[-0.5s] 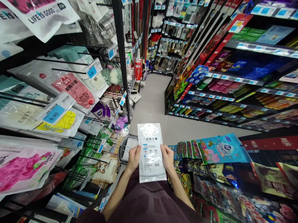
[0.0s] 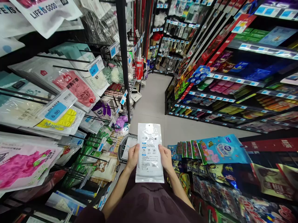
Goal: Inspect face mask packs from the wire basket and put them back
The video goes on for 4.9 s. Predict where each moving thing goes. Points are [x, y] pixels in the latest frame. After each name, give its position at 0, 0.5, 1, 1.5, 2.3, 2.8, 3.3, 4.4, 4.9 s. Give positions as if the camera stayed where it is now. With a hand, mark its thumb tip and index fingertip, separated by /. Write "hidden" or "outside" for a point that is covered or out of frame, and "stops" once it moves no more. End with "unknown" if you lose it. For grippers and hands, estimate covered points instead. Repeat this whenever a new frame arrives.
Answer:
left hand: [138, 144]/[141, 152] [139, 144]/[141, 152] [139, 145]/[141, 152] [139, 145]/[140, 153] [139, 146]/[140, 153] [143, 147]/[141, 147] [154, 162]/[156, 152] [141, 147]/[148, 151] [143, 148]/[144, 153]
right hand: [159, 146]/[160, 155] [160, 146]/[160, 155] [160, 146]/[160, 155] [160, 147]/[160, 155] [160, 147]/[159, 155] [161, 146]/[158, 154] [152, 147]/[154, 157] [160, 148]/[162, 157] [160, 148]/[163, 157]

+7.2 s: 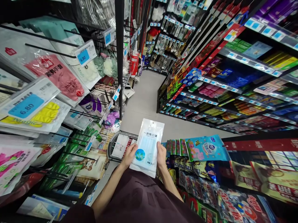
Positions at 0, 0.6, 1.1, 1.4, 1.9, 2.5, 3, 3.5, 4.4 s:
white and blue face mask pack: [148, 147] [148, 148] [145, 147] [148, 147] [154, 147] [147, 139] [151, 144] [147, 148] [150, 148]
left hand: [138, 145]/[139, 150] [137, 147]/[136, 152] [134, 147]/[133, 152] [138, 147]/[136, 151] [143, 151]/[143, 144] [142, 152]/[141, 143] [149, 170]/[150, 159] [139, 166]/[144, 155] [135, 168]/[150, 162]
right hand: [158, 143]/[155, 151] [158, 143]/[154, 150] [155, 143]/[152, 151] [158, 145]/[156, 152] [164, 143]/[158, 147] [158, 143]/[155, 150] [160, 147]/[157, 152] [155, 148]/[149, 144] [162, 146]/[150, 141]

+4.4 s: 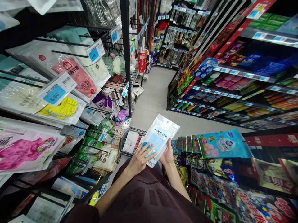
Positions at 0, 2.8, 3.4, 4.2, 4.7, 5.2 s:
white and blue face mask pack: [157, 140] [138, 155] [126, 150] [106, 142] [105, 142] [101, 140]
left hand: [143, 158]/[157, 153] [131, 146]/[130, 143] [116, 142]/[116, 141] [100, 141]/[100, 139] [100, 140]/[100, 139] [92, 137]/[93, 138]
right hand: [169, 138]/[157, 134] [141, 155]/[143, 155] [142, 152]/[141, 150] [142, 152]/[142, 151] stops

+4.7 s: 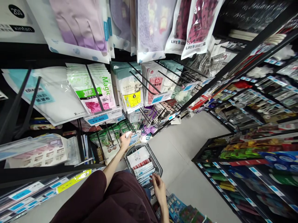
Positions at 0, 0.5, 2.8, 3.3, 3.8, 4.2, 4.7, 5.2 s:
left hand: [132, 133]/[131, 133] [128, 127]/[127, 128] unknown

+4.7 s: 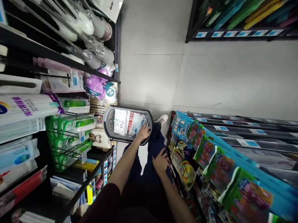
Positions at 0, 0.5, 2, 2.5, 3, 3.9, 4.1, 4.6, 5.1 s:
left hand: [149, 131]/[151, 126] [146, 138]/[146, 137] unknown

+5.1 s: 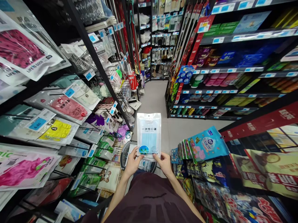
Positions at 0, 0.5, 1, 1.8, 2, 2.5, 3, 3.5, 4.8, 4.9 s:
white and blue face mask pack: [149, 136] [146, 138] [147, 136] [151, 138] [150, 137] [150, 137] [150, 137] [143, 139] [146, 140] [143, 139]
left hand: [143, 154]/[141, 147] [144, 157]/[139, 148] [142, 154]/[138, 148] [143, 155]/[140, 149] [144, 155]/[141, 148] [144, 154]/[138, 143] [142, 158]/[145, 144] [138, 152]/[139, 147] [134, 150]/[136, 148] [133, 150]/[135, 148]
right hand: [153, 154]/[152, 153] [150, 155]/[150, 154] [151, 153]/[150, 151] [156, 151]/[153, 155] [156, 151]/[154, 156] [153, 151]/[151, 151] [153, 150]/[149, 150] [148, 150]/[144, 153] [155, 144]/[153, 148] [154, 145]/[152, 147]

